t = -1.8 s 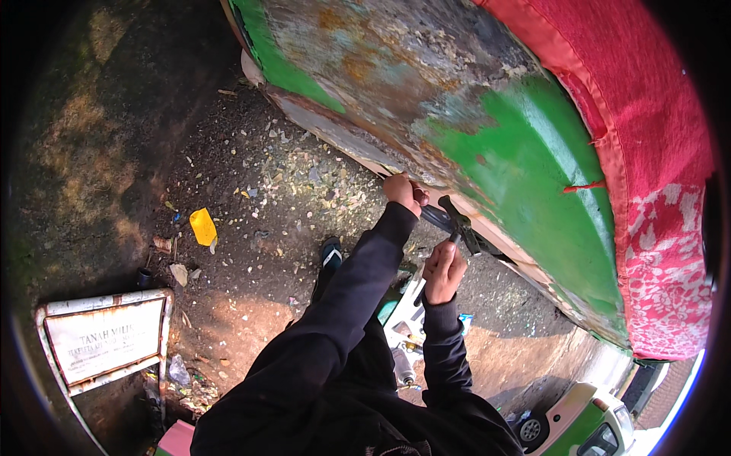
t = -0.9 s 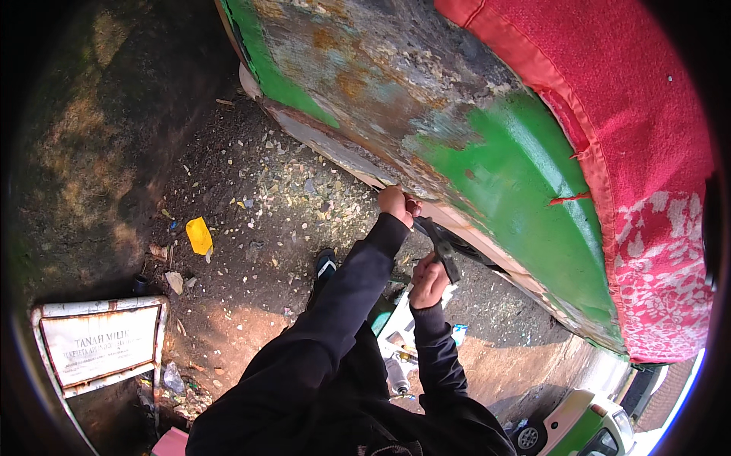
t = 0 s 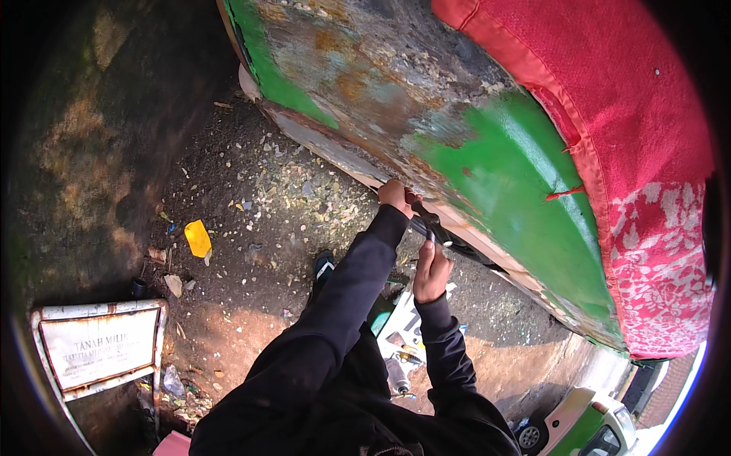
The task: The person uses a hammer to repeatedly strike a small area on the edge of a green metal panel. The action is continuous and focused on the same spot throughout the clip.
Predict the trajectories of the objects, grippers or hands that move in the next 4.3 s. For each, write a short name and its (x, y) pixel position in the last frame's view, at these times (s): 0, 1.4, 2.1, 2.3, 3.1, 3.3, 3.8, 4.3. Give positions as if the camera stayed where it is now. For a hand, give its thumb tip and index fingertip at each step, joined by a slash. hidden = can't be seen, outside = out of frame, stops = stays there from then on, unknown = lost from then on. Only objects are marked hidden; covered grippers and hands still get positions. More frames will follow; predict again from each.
metal hammer: (431, 231) (451, 240) (423, 229) (465, 249) (451, 290) (410, 242) (457, 263) (426, 220)
red-handled screwdriver: (402, 195) (395, 204) (394, 199) (392, 203) (387, 201) (384, 204) (393, 199) (394, 192)
left hand: (400, 182)/(400, 181) (401, 196)/(398, 200) (403, 192)/(400, 194) (399, 195)/(394, 197) (395, 198)/(386, 199) (392, 200)/(383, 201) (399, 189)/(391, 191) (400, 181)/(399, 182)
right hand: (433, 244)/(426, 260) (451, 254)/(434, 272) (421, 248)/(426, 260) (458, 261)/(441, 269) (432, 286)/(426, 284) (403, 259)/(406, 252) (440, 269)/(427, 274) (427, 236)/(426, 251)

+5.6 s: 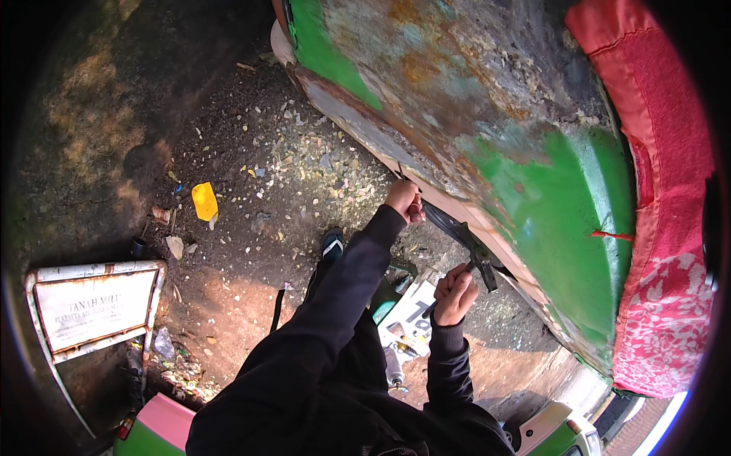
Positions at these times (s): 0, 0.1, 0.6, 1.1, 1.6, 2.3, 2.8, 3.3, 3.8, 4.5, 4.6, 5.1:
metal hammer: (475, 258) (474, 257) (469, 275) (482, 260) (468, 256) (450, 231) (461, 244) (426, 236) (428, 251) (371, 288) (370, 274) (372, 288)
red-handled screwdriver: (408, 194) (406, 193) (409, 185) (409, 194) (405, 184) (397, 187) (404, 187) (396, 189) (388, 185) stops
left hand: (417, 189)/(413, 194) (416, 188)/(410, 190) (416, 178)/(407, 178) (414, 187)/(410, 189) (412, 181)/(405, 182) (405, 180)/(397, 181) (411, 182)/(411, 185) (404, 181)/(396, 184) (394, 186)/(404, 185) (390, 185)/(393, 183) (388, 185)/(391, 183) (388, 181)/(389, 179)
right hand: (469, 276)/(452, 285) (468, 274)/(451, 283) (441, 267)/(432, 266) (473, 275)/(458, 276) (455, 274)/(441, 278) (432, 245)/(432, 254) (451, 256)/(438, 268) (414, 248)/(416, 241) (414, 266)/(412, 264) (368, 293)/(386, 284) (369, 283)/(387, 277) (374, 286)/(393, 275)

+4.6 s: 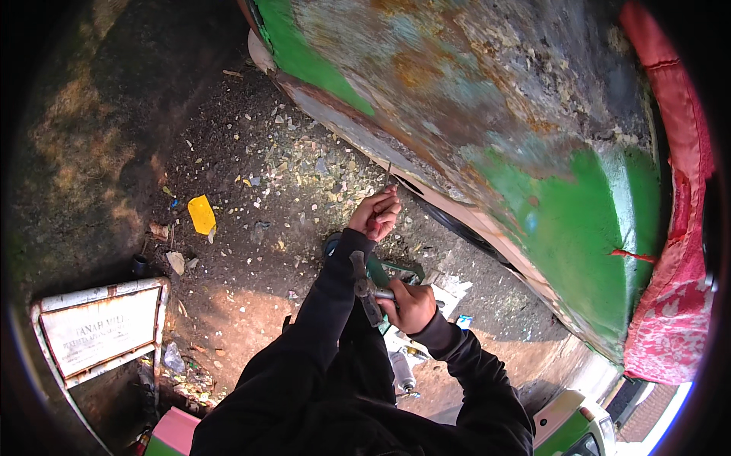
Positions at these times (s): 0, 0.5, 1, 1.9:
metal hammer: (375, 292) (378, 305) (385, 251) (391, 239)
left hand: (389, 192)/(392, 189) (388, 187)/(389, 185) (390, 180)/(391, 180) (393, 174)/(386, 180)
right hand: (374, 302)/(393, 293) (380, 303)/(399, 291) (387, 270)/(406, 261) (394, 259)/(408, 252)

